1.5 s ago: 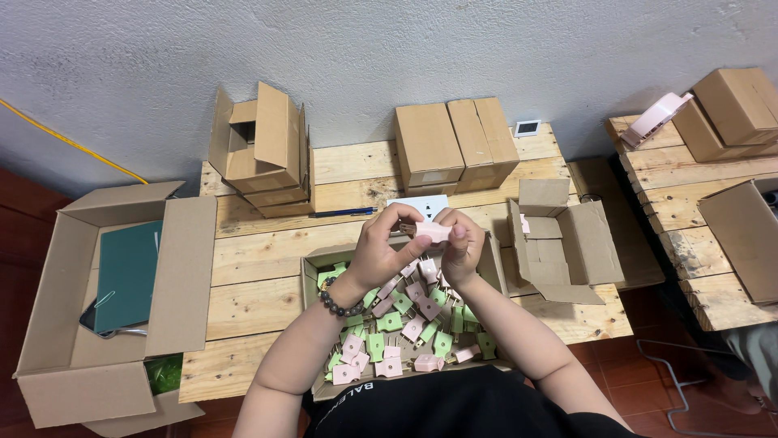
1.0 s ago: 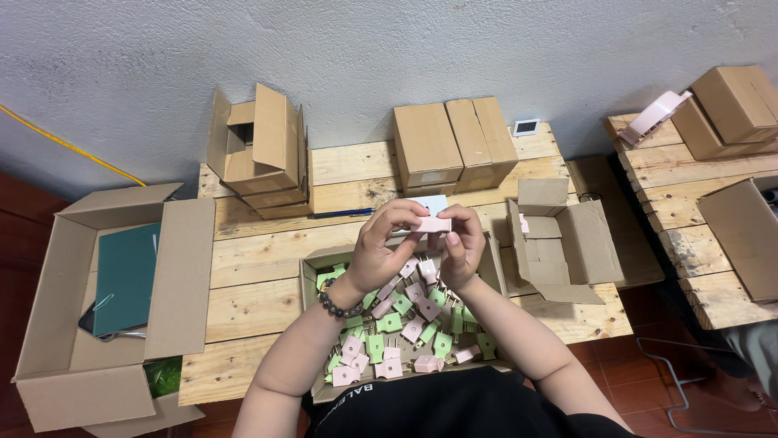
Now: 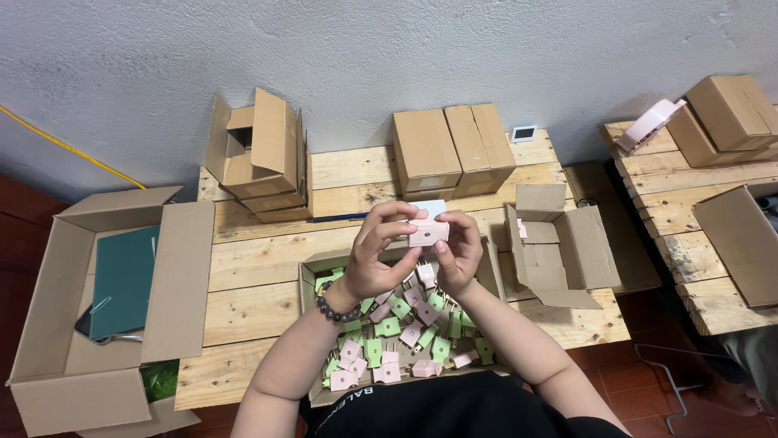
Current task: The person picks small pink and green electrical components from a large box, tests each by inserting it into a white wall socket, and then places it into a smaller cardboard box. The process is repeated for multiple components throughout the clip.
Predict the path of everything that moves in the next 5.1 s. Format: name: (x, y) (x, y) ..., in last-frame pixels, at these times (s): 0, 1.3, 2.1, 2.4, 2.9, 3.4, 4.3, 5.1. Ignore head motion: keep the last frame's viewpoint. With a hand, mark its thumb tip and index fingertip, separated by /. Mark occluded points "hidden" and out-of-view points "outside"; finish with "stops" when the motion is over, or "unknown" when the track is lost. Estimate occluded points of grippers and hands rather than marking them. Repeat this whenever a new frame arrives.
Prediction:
left hand: (419, 246)/(416, 230) (427, 245)/(409, 202) (427, 245)/(424, 216) (432, 244)/(429, 220) (423, 238)/(429, 220) (416, 238)/(430, 221) (429, 243)/(421, 222) (411, 227)/(415, 197)
right hand: (439, 242)/(444, 217) (450, 239)/(445, 226) (448, 229)/(441, 205) (444, 227)/(432, 206) (439, 235)/(434, 203) (432, 245)/(425, 213) (440, 241)/(449, 213) (421, 253)/(454, 231)

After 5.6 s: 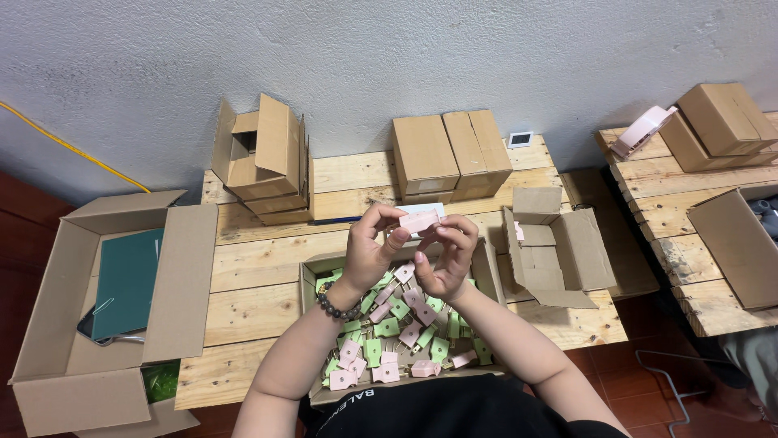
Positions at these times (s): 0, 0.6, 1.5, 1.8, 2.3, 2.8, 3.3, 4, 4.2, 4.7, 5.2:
pink two-pin plug: (419, 221) (431, 226) (424, 229) (428, 228) (417, 220) (391, 176) (400, 203) (412, 205) (416, 205) (425, 207) hidden
left hand: (406, 228)/(404, 214) (423, 240)/(417, 218) (408, 232)/(411, 213) (420, 241)/(411, 213) (427, 237)/(398, 187) (407, 190)/(378, 169) (400, 211)/(395, 204) (408, 212)/(407, 210) (411, 218)/(405, 203) (418, 200)/(424, 204) (418, 197)/(421, 197)
right hand: (419, 253)/(443, 230) (441, 248)/(460, 226) (429, 248)/(449, 231) (439, 238)/(449, 226) (435, 232)/(438, 221) (402, 208)/(406, 194) (426, 217)/(440, 202) (434, 214)/(440, 204) stops

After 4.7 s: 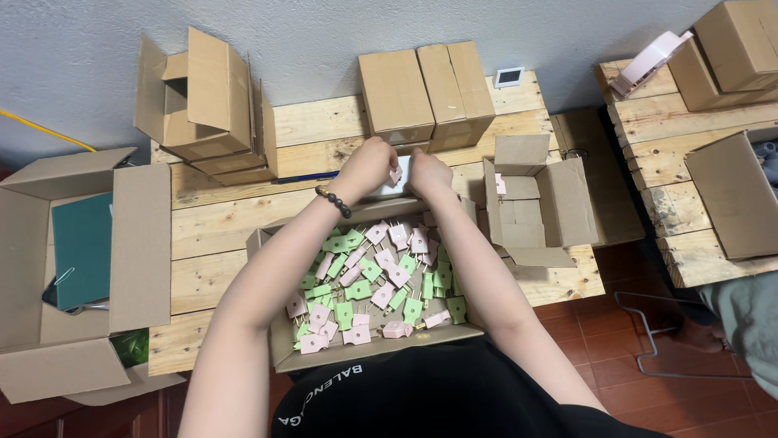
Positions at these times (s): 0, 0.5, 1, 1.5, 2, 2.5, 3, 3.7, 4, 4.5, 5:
pink two-pin plug: (395, 174) hidden hidden hidden (378, 177) (382, 195) (527, 189) (504, 184) (486, 198) stops
pink two-pin plug: (418, 241) (418, 241) (418, 241) (418, 241) (418, 241) (418, 241) (418, 241) (418, 241) (418, 241) (403, 235) (375, 215)
left hand: (389, 166)/(395, 170) (388, 163)/(392, 162) (403, 164)/(403, 168) (402, 159)/(402, 164) (382, 173)/(381, 153) (380, 196)/(382, 161) (377, 200)/(385, 190) (377, 195)/(383, 193) (379, 193)/(385, 192) (381, 194)/(387, 193) (354, 181)/(364, 156)
right hand: (411, 172)/(414, 163) (409, 178)/(413, 163) (411, 170)/(416, 170) (415, 160)/(414, 163) (414, 161)/(413, 164) (388, 195)/(390, 180) (533, 196)/(537, 194) (510, 190)/(519, 187) (498, 150)/(503, 147) (423, 255)/(416, 229) (385, 225)/(366, 195)

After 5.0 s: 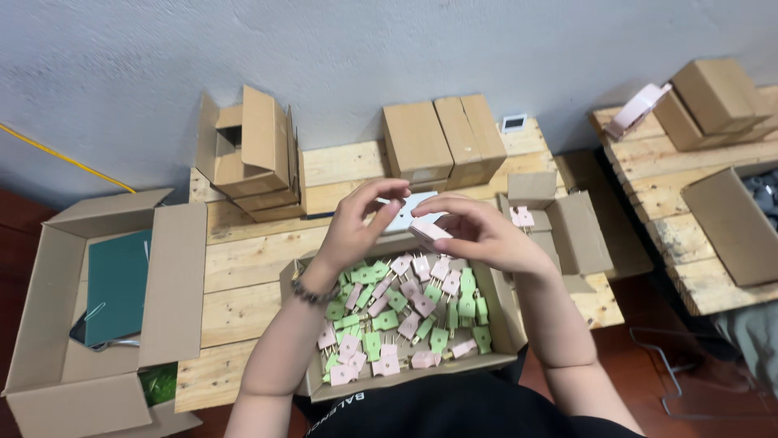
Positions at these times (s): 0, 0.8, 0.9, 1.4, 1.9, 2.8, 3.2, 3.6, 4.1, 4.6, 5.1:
pink two-pin plug: (429, 234) (435, 240) (428, 244) (435, 251) (435, 235) (432, 233) (425, 236) (415, 241) (424, 237) (418, 237) (434, 236)
left hand: (402, 206)/(409, 185) (422, 247)/(421, 221) (421, 242)/(424, 216) (419, 262)/(419, 234) (423, 246)/(419, 218) (418, 234)/(427, 209) (412, 249)/(406, 208) (426, 259)/(410, 227) (428, 255)/(411, 217) (421, 237)/(417, 216) (429, 254)/(422, 220)
right hand: (436, 243)/(416, 217) (448, 262)/(451, 222) (428, 265)/(441, 233) (437, 274)/(455, 232) (450, 250)/(458, 216) (432, 251)/(450, 220) (432, 254)/(444, 217) (419, 257)/(418, 216) (445, 245)/(438, 221) (424, 259)/(435, 239) (452, 247)/(456, 220)

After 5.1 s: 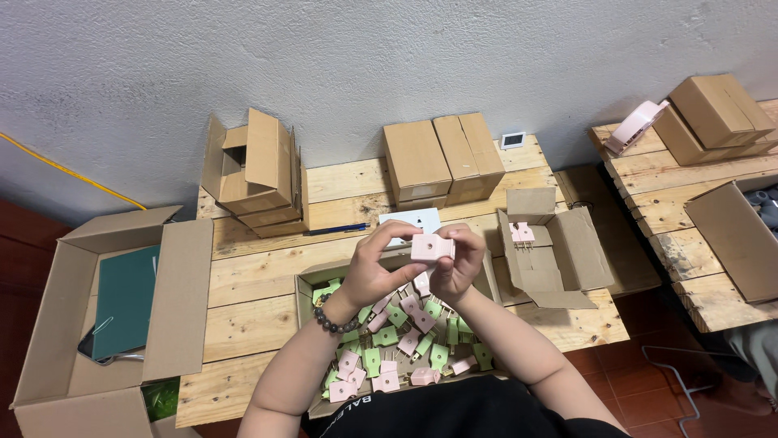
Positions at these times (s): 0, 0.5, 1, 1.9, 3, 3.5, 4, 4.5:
pink two-pin plug: (432, 248) (414, 252) (411, 240) (393, 204) hidden hidden (410, 197) hidden
left hand: (427, 267)/(420, 233) (421, 266)/(411, 239) (418, 257)/(403, 224) (402, 219)/(393, 195) (393, 223)/(394, 211) (394, 212)/(394, 210) (411, 198)/(416, 197) (414, 201)/(415, 204)
right hand: (450, 260)/(455, 233) (427, 250)/(417, 229) (428, 251)/(425, 228) (415, 194)/(412, 181) (415, 231)/(426, 213) (419, 226)/(423, 202) (419, 223)/(422, 200) (423, 218)/(428, 204)

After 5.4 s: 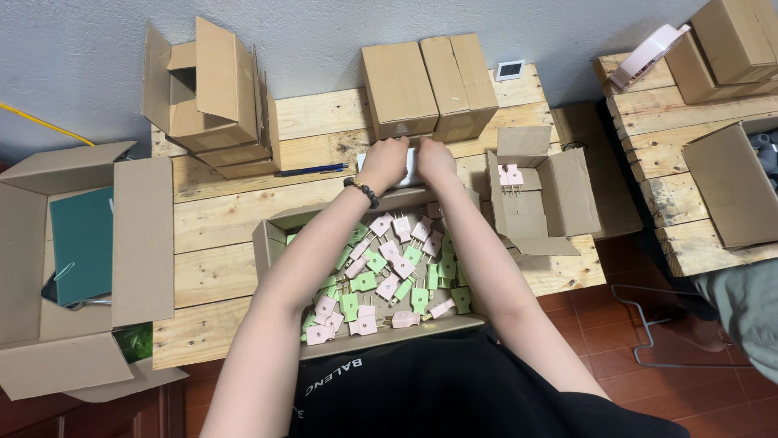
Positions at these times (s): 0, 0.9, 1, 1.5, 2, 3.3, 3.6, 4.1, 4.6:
pink two-pin plug: hidden hidden hidden hidden (382, 160) (534, 173) stops
left hand: (399, 165)/(401, 147) (401, 162)/(405, 147) (403, 157)/(407, 154) (402, 162)/(403, 166) (380, 171)/(387, 148) (386, 190)/(393, 176) (390, 193)/(398, 182) stops
right hand: (421, 166)/(420, 153) (421, 167)/(420, 154) (422, 163)/(420, 154) (424, 164)/(419, 159) (423, 161)/(414, 158) (539, 180)/(540, 171) (542, 178)/(543, 172) (542, 180)/(544, 177) (540, 181)/(543, 180)

